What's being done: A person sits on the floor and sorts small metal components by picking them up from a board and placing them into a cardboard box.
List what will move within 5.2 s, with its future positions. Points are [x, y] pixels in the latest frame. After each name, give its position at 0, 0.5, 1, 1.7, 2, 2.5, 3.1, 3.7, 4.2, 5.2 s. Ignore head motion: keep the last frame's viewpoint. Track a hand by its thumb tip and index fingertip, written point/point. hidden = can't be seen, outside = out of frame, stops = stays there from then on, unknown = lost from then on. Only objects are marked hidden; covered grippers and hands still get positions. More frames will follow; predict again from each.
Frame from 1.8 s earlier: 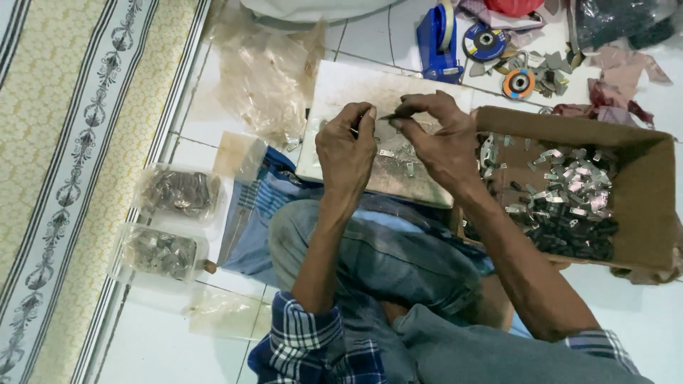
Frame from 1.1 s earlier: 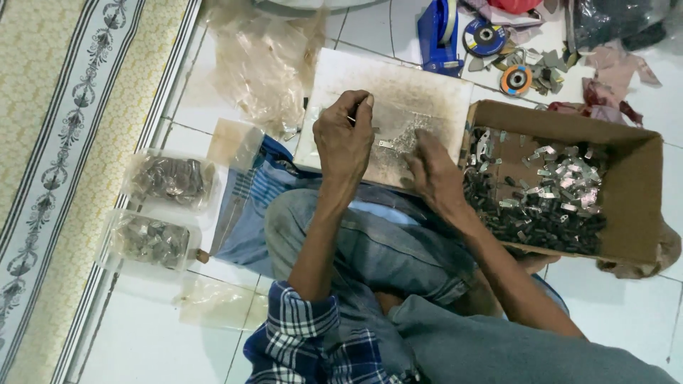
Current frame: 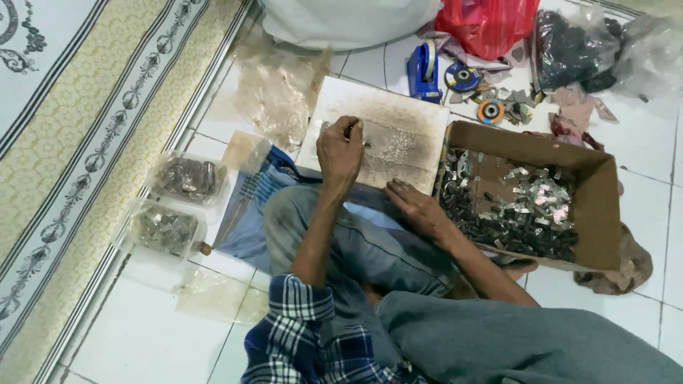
clear plastic bag of metal parts: hidden hidden hidden [442, 223] [440, 176] [440, 143] [390, 137] [387, 133] [391, 125] [392, 127]
left hand: [359, 126]/[362, 125] [362, 145]/[369, 144] [388, 159]/[393, 158] [452, 170]/[457, 162] [421, 178]/[422, 153] [413, 113]/[413, 105] [408, 176]/[372, 161] [371, 167]/[364, 164] [367, 166]/[375, 150] [375, 161]/[366, 164]
right hand: [400, 203]/[384, 190] [380, 152]/[371, 146] [405, 170]/[395, 161] [465, 181]/[465, 176] [461, 161]/[446, 141] [481, 126]/[462, 101] [399, 169]/[404, 167] [404, 166]/[408, 167] [415, 166]/[401, 152] [410, 166]/[416, 166]

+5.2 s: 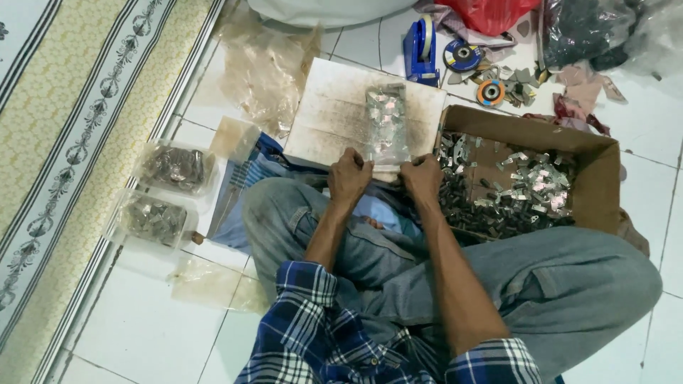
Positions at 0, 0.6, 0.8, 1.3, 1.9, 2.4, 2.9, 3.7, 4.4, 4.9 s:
left hand: [368, 163]/[360, 165] [380, 169]/[383, 168] [383, 166]/[386, 159] [378, 155]/[378, 145] [377, 144]/[374, 136] [398, 171]/[407, 150] [388, 187]/[391, 160] [395, 193]/[392, 162] [392, 221]/[389, 163] [402, 211]/[391, 163]
right hand: [407, 165]/[413, 165] [408, 164]/[421, 161] [400, 161]/[404, 142] [398, 163]/[400, 143] [399, 148]/[409, 141] [407, 154]/[412, 154] [414, 160]/[414, 161] [409, 167]/[418, 154] [466, 72]/[466, 74] [421, 95]/[427, 94]

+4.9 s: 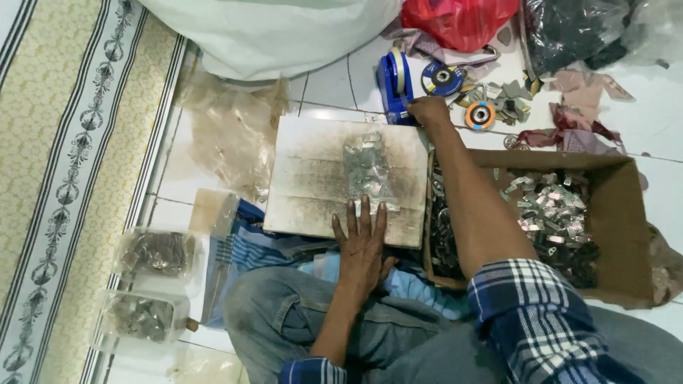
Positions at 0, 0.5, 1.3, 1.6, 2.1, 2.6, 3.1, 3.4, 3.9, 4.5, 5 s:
clear plastic bag of metal parts: [368, 171] [365, 170] [368, 174] [361, 172] [349, 170] [349, 164] [349, 154] [349, 169] [365, 180] [373, 202] [364, 202]
left hand: [404, 255]/[383, 205] [404, 256]/[381, 204] [405, 259]/[384, 206] [397, 247]/[382, 193] [391, 237]/[375, 193] [393, 229]/[374, 187] [394, 233]/[375, 183] [394, 223]/[374, 179] [367, 198]/[354, 185] [336, 192]/[363, 189] [361, 192]/[348, 178]
right hand: [406, 104]/[412, 102] [406, 103]/[416, 103] [432, 107]/[431, 104] [392, 117]/[401, 108] [369, 176]/[372, 175] [371, 171]/[371, 171] [369, 169]/[397, 157] [400, 161]/[405, 157] [384, 197]/[376, 172] [409, 155]/[412, 154] [401, 160]/[437, 145]

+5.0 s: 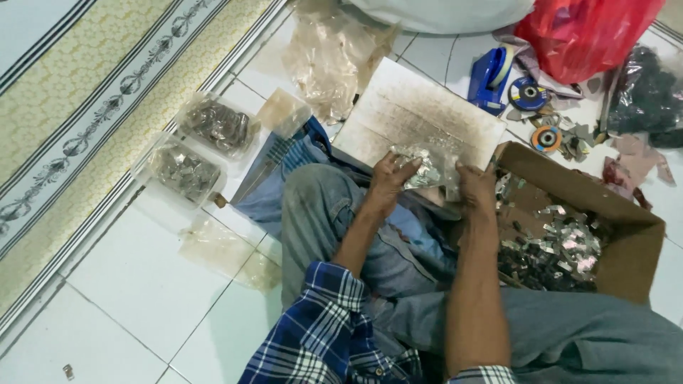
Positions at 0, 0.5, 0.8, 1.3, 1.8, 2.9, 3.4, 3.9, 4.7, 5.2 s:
clear plastic bag of metal parts: [427, 169] [440, 174] [448, 162] [230, 166] [232, 171] [233, 129] [232, 136] [222, 143] stops
left hand: [422, 162]/[414, 148] [417, 174]/[411, 168] [424, 169]/[416, 147] [204, 169]/[186, 142] [211, 166]/[202, 150] [245, 133]/[220, 113] [251, 143]/[219, 124] [315, 110]/[284, 70] [431, 189]/[458, 151] [460, 194]/[467, 170]
right hand: [456, 160]/[488, 165] [468, 165]/[479, 164] [481, 153]/[494, 147] [270, 165]/[275, 156] [265, 169]/[275, 165] [263, 193]/[251, 154] [275, 183]/[281, 149] [297, 207]/[304, 159] [453, 188]/[452, 178] [462, 204]/[468, 199]

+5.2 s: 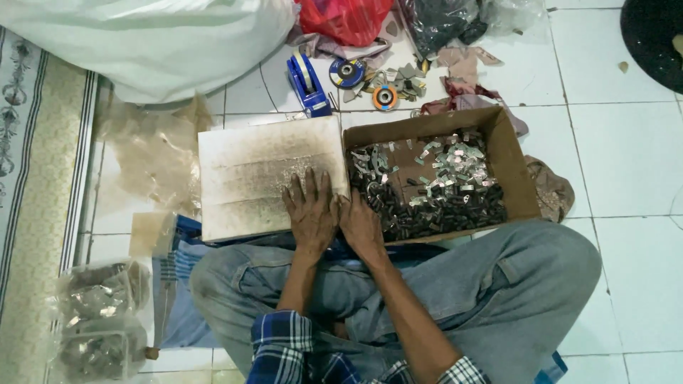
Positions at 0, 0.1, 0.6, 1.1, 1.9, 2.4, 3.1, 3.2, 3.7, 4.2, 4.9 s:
left hand: [337, 195]/[326, 172] [336, 194]/[327, 169] [337, 195]/[330, 170] [337, 194]/[330, 172] [416, 204]/[424, 165] [417, 212]/[412, 208] [402, 183]/[404, 180] [387, 175]/[392, 176] [396, 176]/[396, 177] [374, 177]/[388, 180] [379, 170]/[390, 169]
right hand: [345, 202]/[351, 190] [345, 199]/[351, 188] [343, 194]/[353, 186] [389, 198]/[393, 198] [433, 216]/[434, 207] [447, 171]/[466, 154] [429, 162]/[436, 156] [421, 169]/[426, 164] [415, 173]/[412, 167] [412, 181]/[428, 160] [411, 181]/[409, 176]

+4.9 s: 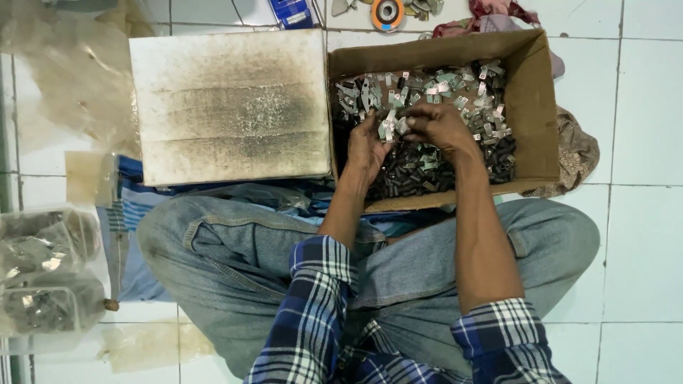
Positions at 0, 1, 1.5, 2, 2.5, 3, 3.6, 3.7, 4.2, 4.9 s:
handful of silver metal clips: [393, 126] [395, 121] [333, 88] [271, 76] [266, 77] [260, 70] [253, 78] stops
left hand: [373, 106]/[387, 104] [400, 126]/[393, 111] [323, 99]/[315, 78] [211, 91]/[193, 61] [231, 98]/[233, 99] [255, 97]/[252, 96] [377, 118]/[379, 108] [407, 130]/[414, 122] [390, 160]/[396, 147] [388, 155]/[390, 141]
right hand: [410, 121]/[408, 114] [406, 124]/[412, 107] [315, 101]/[328, 78] [268, 81]/[266, 55] [262, 90]/[265, 75] [262, 86]/[253, 73] [455, 135]/[452, 138] [443, 135]/[442, 134] [426, 147]/[427, 149] [413, 131]/[410, 120]

